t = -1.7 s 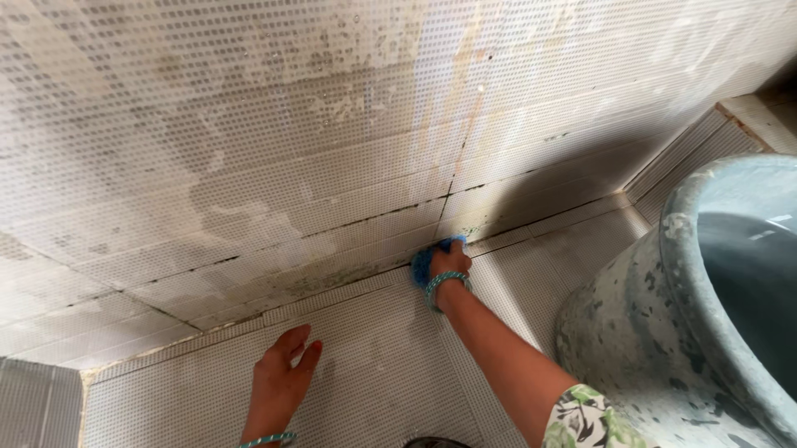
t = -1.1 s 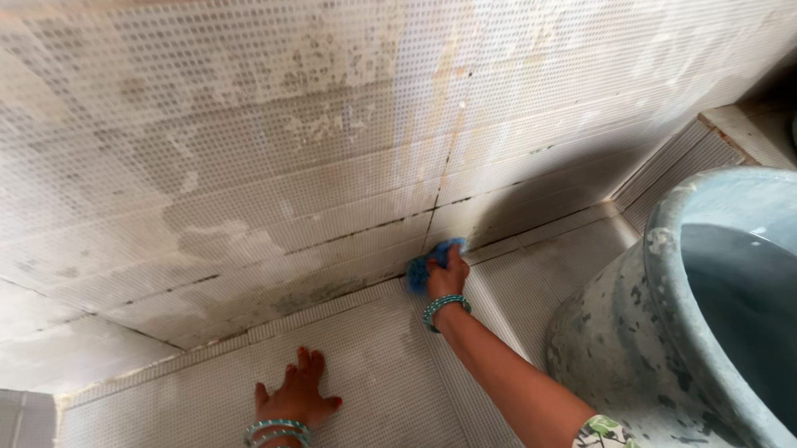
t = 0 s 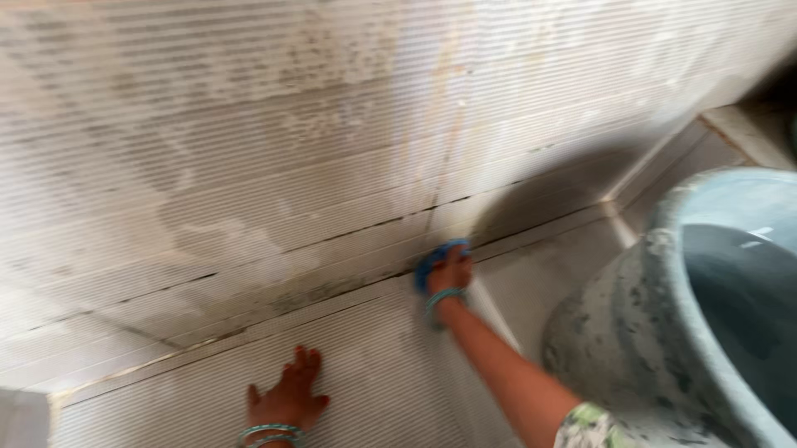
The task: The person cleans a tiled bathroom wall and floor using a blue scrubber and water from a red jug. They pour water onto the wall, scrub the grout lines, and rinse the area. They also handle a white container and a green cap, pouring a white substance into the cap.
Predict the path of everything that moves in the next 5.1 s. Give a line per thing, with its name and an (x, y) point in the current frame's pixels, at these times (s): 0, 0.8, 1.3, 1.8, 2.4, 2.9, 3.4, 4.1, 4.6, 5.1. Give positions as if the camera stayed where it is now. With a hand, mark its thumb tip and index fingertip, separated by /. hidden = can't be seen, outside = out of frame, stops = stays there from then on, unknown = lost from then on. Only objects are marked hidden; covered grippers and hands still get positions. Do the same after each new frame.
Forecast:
blue scrubber: (436, 261) (419, 270) (419, 275) (440, 263) (460, 257) (441, 262) (413, 277) (402, 273) (342, 281) (296, 290)
left hand: (330, 397)/(315, 354) (326, 393)/(316, 350) (324, 391)/(316, 346) (322, 388)/(315, 347) (320, 386)/(310, 344) (321, 387)/(310, 343) (320, 385)/(308, 341) (316, 387)/(307, 343) (305, 388)/(292, 353) (294, 415)/(286, 362)
right hand: (447, 247)/(454, 248) (427, 260)/(433, 267) (426, 261)/(441, 259) (451, 280)/(439, 261) (482, 267)/(466, 253) (459, 276)/(444, 267) (430, 293)/(415, 281) (416, 288)/(399, 281) (353, 314)/(336, 308) (317, 315)/(291, 314)

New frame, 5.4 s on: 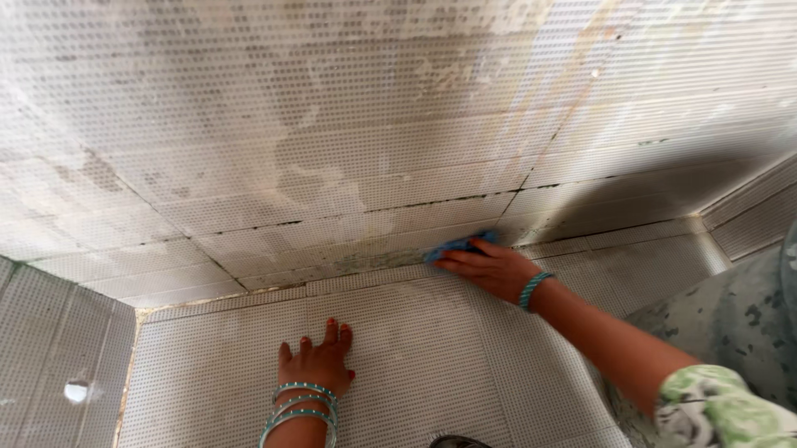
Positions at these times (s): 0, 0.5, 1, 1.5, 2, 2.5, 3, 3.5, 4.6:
blue scrubber: (460, 246) (452, 245) (433, 239) (478, 229) (489, 225) (501, 215) (499, 214) (479, 219) (526, 212)
left hand: (353, 376)/(348, 328) (358, 376)/(350, 324) (353, 374)/(350, 326) (376, 371)/(361, 328) (377, 372)/(350, 331) (384, 371)/(358, 331) (394, 367)/(367, 326) (392, 361)/(363, 323) (388, 342)/(359, 310)
right hand: (474, 270)/(441, 267) (473, 270)/(440, 268) (443, 271)/(438, 269) (494, 254)/(466, 235) (503, 238)/(487, 228) (515, 236)/(493, 216) (486, 246)/(463, 221) (475, 234)/(469, 216) (544, 229)/(522, 202)

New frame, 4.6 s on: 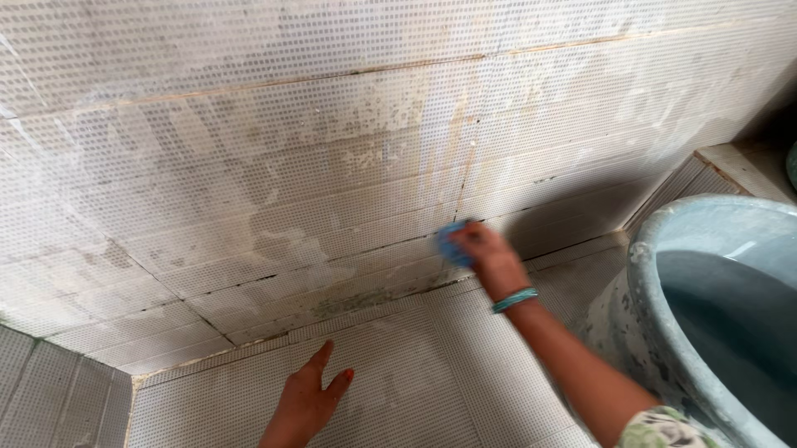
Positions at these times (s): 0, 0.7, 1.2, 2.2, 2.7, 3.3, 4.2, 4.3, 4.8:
blue scrubber: (455, 243) (493, 237) (473, 239) (446, 244) (489, 242) (462, 266) (491, 261) (485, 265) (475, 261)
left hand: (352, 371)/(326, 346) (353, 369)/(326, 345) (350, 369)/(321, 343) (358, 368)/(331, 346) (367, 354)/(343, 336) (358, 356)/(334, 338) (366, 347)/(344, 330) (362, 348)/(340, 332) (357, 348)/(335, 332)
right hand: (472, 255)/(450, 235) (488, 242)/(495, 220) (473, 242)/(484, 222) (459, 247)/(485, 231) (502, 239)/(519, 246) (472, 266)/(495, 258) (504, 260)/(509, 260) (498, 265)/(503, 264) (483, 253)/(478, 259)

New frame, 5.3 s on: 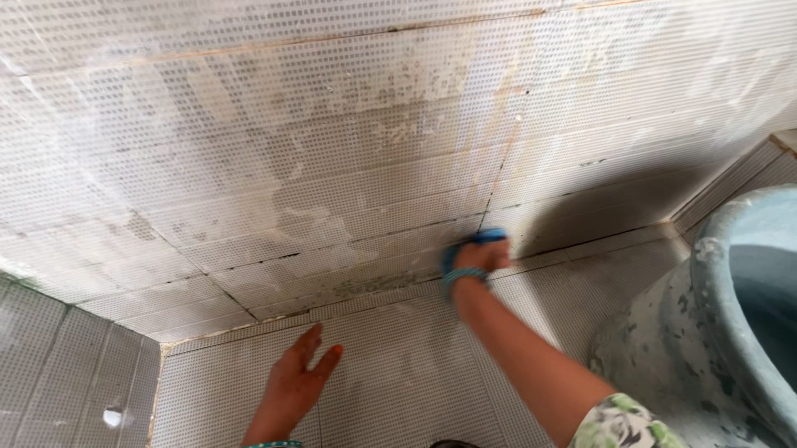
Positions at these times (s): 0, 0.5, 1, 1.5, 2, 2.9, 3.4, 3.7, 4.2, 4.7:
blue scrubber: (470, 249) (422, 246) (288, 263) (313, 255) (413, 237) outside (388, 441) stops
dark red plastic jug: hidden hidden hidden hidden hidden outside outside outside (375, 369) (415, 346)
left hand: (339, 348)/(317, 327) (312, 356)/(289, 336) (221, 323)/(204, 315) (229, 326)/(219, 318) (230, 334)/(227, 329) outside outside (259, 446)/outside (388, 383)/(352, 375) (443, 363)/(409, 352)
right hand: (473, 243)/(498, 240) (423, 266)/(411, 256) (271, 300)/(255, 290) (300, 294)/(280, 289) (400, 271)/(381, 265) outside (403, 428)/(388, 418) (416, 397)/(402, 393) (421, 347)/(409, 342) (445, 325)/(451, 337)

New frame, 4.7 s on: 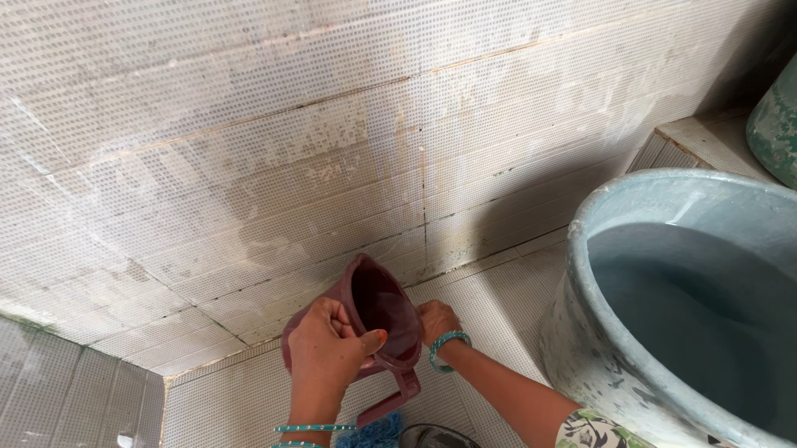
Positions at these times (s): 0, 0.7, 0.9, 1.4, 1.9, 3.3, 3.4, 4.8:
dark red plastic jug: (359, 324) (361, 320) (360, 320) (358, 310) (359, 309) (339, 405) (303, 363) (439, 315)
left hand: (382, 335)/(353, 329) (392, 331)/(363, 322) (398, 333)/(369, 323) (400, 326)/(367, 315) (412, 324)/(384, 312) (189, 344)/(202, 351) (168, 332)/(184, 337) (272, 308)/(278, 307)
right hand: (412, 320)/(418, 330) (412, 306)/(412, 314) (415, 312)/(415, 319) (425, 302)/(424, 312) (425, 330)/(420, 326) (298, 377)/(311, 353) (245, 311)/(287, 297) (444, 283)/(433, 278)

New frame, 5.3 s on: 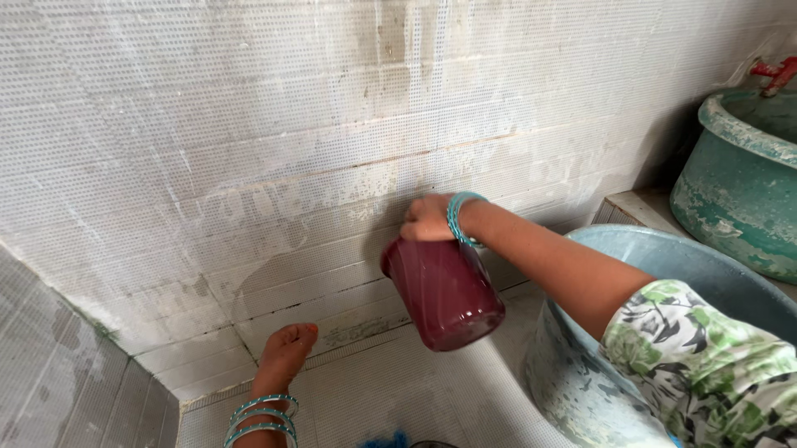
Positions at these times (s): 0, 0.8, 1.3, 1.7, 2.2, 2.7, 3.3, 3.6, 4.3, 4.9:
dark red plastic jug: (442, 289) (624, 253) (675, 309) (680, 341) (616, 347) (623, 298) (647, 217) (519, 272) (424, 315) (472, 374)
left hand: (316, 327)/(317, 334) (494, 273)/(489, 273) (557, 285)/(543, 278) (535, 293)/(528, 289) (510, 288)/(506, 287) (495, 283)/(493, 284) (449, 258)/(446, 261) (402, 259)/(405, 268) (320, 280)/(330, 300) (350, 289)/(354, 297)
right hand: (409, 232)/(412, 231) (615, 237)/(638, 212) (645, 356)/(649, 342) (626, 384)/(617, 366) (586, 370)/(584, 357) (618, 341)/(602, 323) (642, 236)/(645, 207) (534, 287)/(530, 260) (423, 295)/(408, 277) (480, 360)/(464, 351)

